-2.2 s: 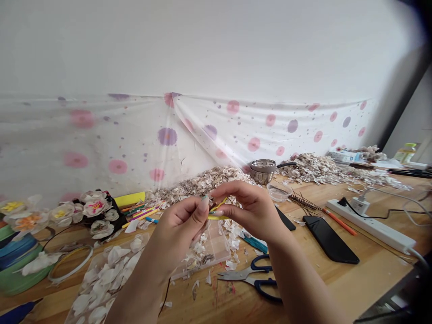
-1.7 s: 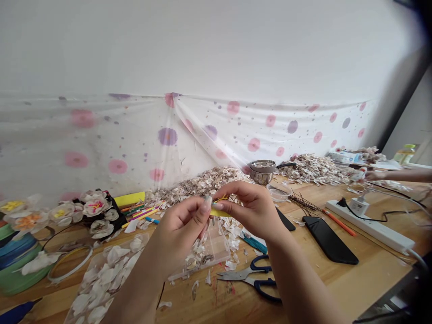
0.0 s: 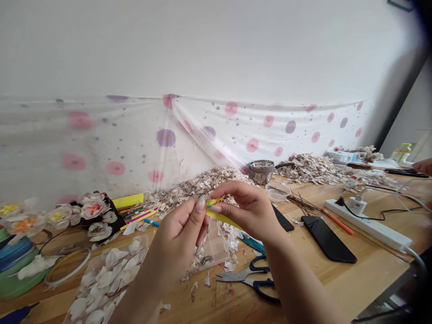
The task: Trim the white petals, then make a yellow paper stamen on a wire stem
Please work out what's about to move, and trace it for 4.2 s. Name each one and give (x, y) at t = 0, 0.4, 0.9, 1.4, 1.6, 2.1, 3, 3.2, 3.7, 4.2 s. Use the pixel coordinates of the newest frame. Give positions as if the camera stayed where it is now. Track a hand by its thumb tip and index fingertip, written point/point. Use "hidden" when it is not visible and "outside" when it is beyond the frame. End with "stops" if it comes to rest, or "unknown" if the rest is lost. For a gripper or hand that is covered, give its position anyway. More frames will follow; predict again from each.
yellow fringed paper strip: (221, 215) (231, 218) (239, 203) (228, 212) (237, 206) (237, 202) (244, 198) (241, 198) (229, 210) (222, 217)
long brown wire stem: hidden (183, 259) (205, 200) (205, 195) (203, 194) (201, 194) (200, 194) (202, 197) (181, 237) (195, 180)
left hand: (206, 200)/(205, 226) (218, 198)/(209, 219) (197, 192)/(192, 184) (207, 197)/(207, 190) (203, 196)/(204, 192) (191, 199)/(197, 194) (191, 202)/(191, 200) (192, 205)/(193, 205) (200, 209)/(197, 219) (205, 197)/(192, 201)
right hand: (211, 208)/(211, 202) (211, 205)/(215, 200) (229, 181)/(233, 179) (214, 191)/(219, 187) (221, 185)/(227, 181) (223, 182)/(227, 180) (230, 180)/(232, 180) (228, 180)/(231, 181) (211, 198)/(213, 190) (204, 203)/(206, 191)

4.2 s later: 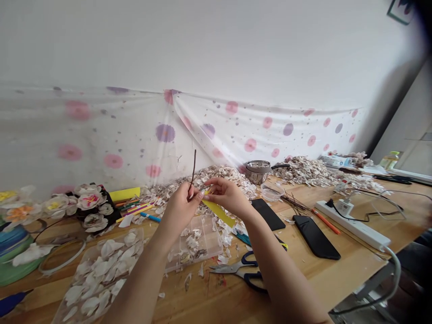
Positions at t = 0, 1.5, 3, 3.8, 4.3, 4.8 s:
yellow fringed paper strip: (218, 212) (209, 224) (206, 225) (204, 223) (199, 225) (197, 248)
long brown wire stem: (193, 176) (295, 186) hidden hidden hidden hidden
short brown wire stem: hidden hidden hidden hidden (293, 205) (252, 208)
left hand: (202, 192)/(190, 196) (197, 205)/(203, 203) (196, 205)/(202, 205) (195, 204)/(203, 204) (192, 205)/(201, 206) (189, 217)/(203, 214)
right hand: (201, 197)/(204, 187) (307, 182)/(305, 182) (292, 203)/(294, 203) unknown

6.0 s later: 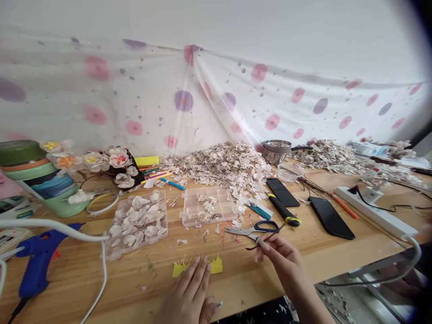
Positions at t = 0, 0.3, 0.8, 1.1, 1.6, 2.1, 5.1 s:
short brown wire stem: (262, 248) (247, 273) (222, 262) (217, 260) (208, 264) (196, 263) hidden
blue hot glue gun: (42, 248) (42, 248) (42, 248) (42, 248) (42, 248) (42, 248) (2, 261)
left hand: (210, 296)/(211, 269) (206, 275)/(209, 253) (191, 258)/(190, 254) (182, 258)/(175, 251) (179, 259)/(174, 252) (192, 255)/(190, 250) (11, 286)/(8, 289)
right hand: (262, 242)/(258, 243) (228, 267)/(224, 263) (235, 268)/(229, 260) (230, 266)/(229, 257) (229, 270)/(224, 274) (215, 286)/(214, 307) unknown

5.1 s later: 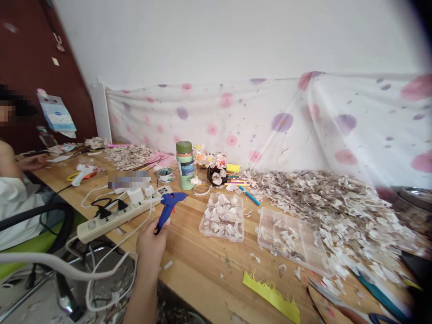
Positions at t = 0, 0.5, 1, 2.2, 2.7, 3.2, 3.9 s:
yellow fringed paper strip: (271, 296) (271, 296) (271, 296) outside outside outside outside
blue hot glue gun: (169, 202) (297, 290) outside hidden outside outside outside
left hand: (168, 218)/(165, 218) (275, 311)/(277, 284) outside (250, 305)/(254, 292) (256, 279)/(252, 283) (260, 303)/(259, 291) outside/(288, 318)

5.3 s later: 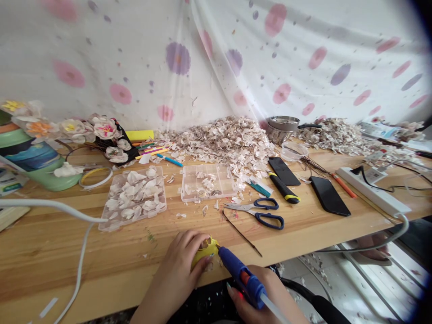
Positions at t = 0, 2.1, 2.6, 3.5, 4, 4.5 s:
blue hot glue gun: (240, 273) (274, 272) (273, 273) (271, 274) (269, 278) (271, 279)
left hand: (211, 253)/(210, 239) (223, 261)/(226, 244) (227, 274)/(231, 261) (217, 270)/(230, 265) (221, 266)/(238, 254) (224, 272)/(238, 271)
right hand: (233, 292)/(245, 301) (256, 285)/(240, 304) unknown

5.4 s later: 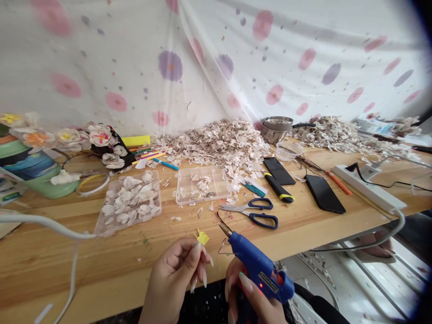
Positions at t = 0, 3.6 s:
blue hot glue gun: (259, 267) (257, 252)
left hand: (204, 246)/(204, 258) (226, 248)/(232, 252)
right hand: (237, 274)/(229, 292) (249, 259)/(230, 286)

